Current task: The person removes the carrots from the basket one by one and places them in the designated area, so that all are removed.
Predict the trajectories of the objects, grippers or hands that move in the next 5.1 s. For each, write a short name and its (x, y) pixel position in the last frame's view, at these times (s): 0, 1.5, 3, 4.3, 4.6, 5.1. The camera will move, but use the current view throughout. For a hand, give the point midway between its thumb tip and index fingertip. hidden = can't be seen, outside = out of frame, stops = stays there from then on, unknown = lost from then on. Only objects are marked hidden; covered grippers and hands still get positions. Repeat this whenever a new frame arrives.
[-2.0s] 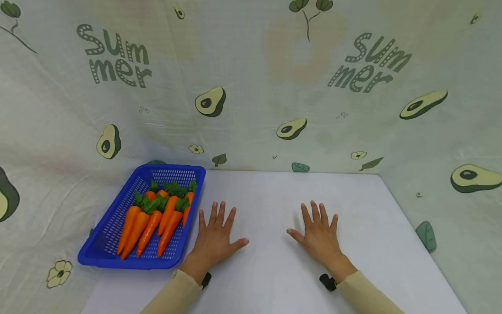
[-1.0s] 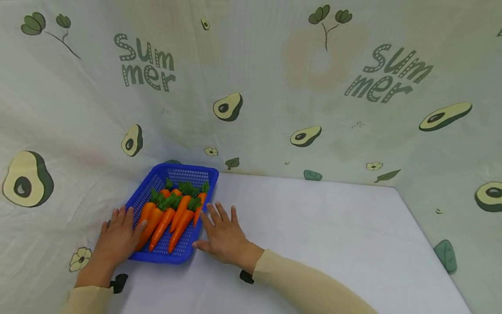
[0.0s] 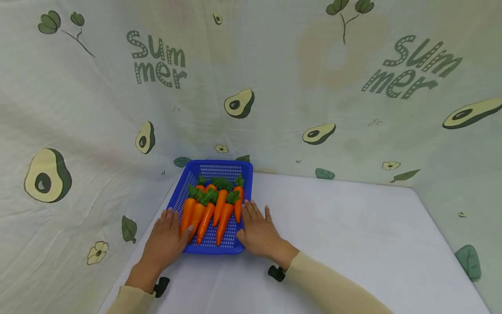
blue plastic basket: (212, 208) (262, 215) stops
orange toy carrot: (196, 218) (196, 218) (196, 218) (237, 222) (234, 226) (238, 207)
left hand: (181, 224) (226, 233) stops
right hand: (241, 220) (297, 232) (248, 212) (237, 216) (231, 220) (239, 200)

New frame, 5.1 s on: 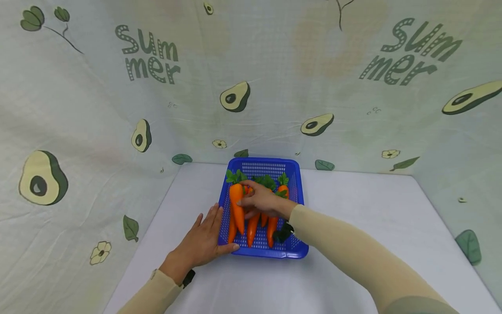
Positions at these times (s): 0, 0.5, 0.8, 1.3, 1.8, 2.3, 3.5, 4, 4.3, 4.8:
orange toy carrot: (237, 202) (259, 185) (283, 177) (321, 171) (324, 186) (319, 190) (314, 192) stops
right hand: (238, 195) (263, 178) (287, 170) (326, 164) (328, 179) (323, 185) (319, 189) (320, 189) (320, 189) (324, 184)

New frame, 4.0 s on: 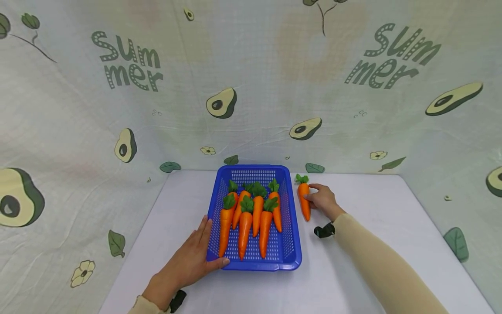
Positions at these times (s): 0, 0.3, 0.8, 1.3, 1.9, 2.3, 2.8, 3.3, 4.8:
orange toy carrot: (226, 228) (226, 228) (226, 228) (226, 228) (226, 228) (226, 228) (226, 228) (221, 231) (235, 197)
right hand: (310, 193) (311, 193) (314, 188) (310, 179) (263, 182) (234, 204) (227, 217) (226, 225) (241, 184)

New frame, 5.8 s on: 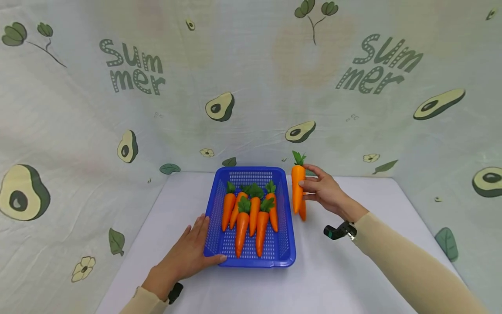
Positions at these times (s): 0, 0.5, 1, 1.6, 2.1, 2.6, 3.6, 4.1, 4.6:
orange toy carrot: (298, 183) (313, 186) (317, 187) (318, 190) (316, 193) (316, 194) (315, 195) (315, 195) (310, 198)
right hand: (304, 174) (319, 178) (322, 180) (323, 184) (322, 188) (321, 190) stops

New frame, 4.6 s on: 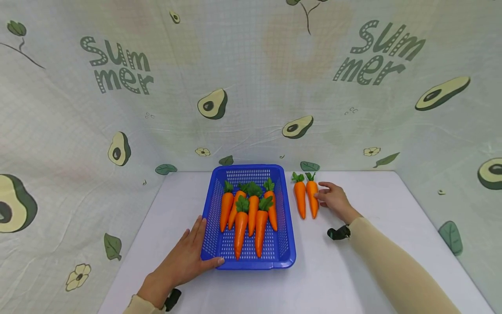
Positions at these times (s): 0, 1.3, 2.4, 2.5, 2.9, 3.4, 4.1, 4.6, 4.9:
orange toy carrot: (241, 230) (241, 230) (241, 230) (241, 230) (239, 230) (235, 229) (229, 224) (228, 220) (226, 224)
right hand: (320, 190) (294, 183) (239, 223) (239, 224) (242, 224) (240, 224) (237, 221) (233, 216) (231, 217)

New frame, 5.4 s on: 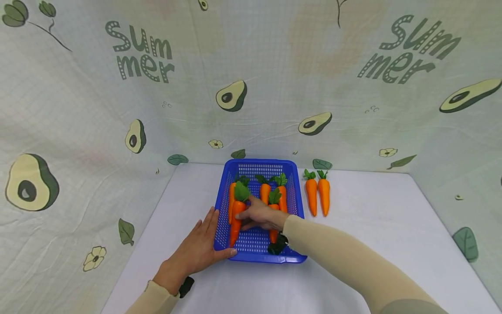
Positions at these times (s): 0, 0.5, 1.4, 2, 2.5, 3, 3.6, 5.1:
orange toy carrot: (237, 219) (240, 214) (254, 201) (262, 198) (269, 194) (278, 190) (296, 184) (343, 192)
right hand: (236, 209) (240, 201) (257, 189) (264, 188) (272, 184) (281, 179) (301, 173) (349, 182)

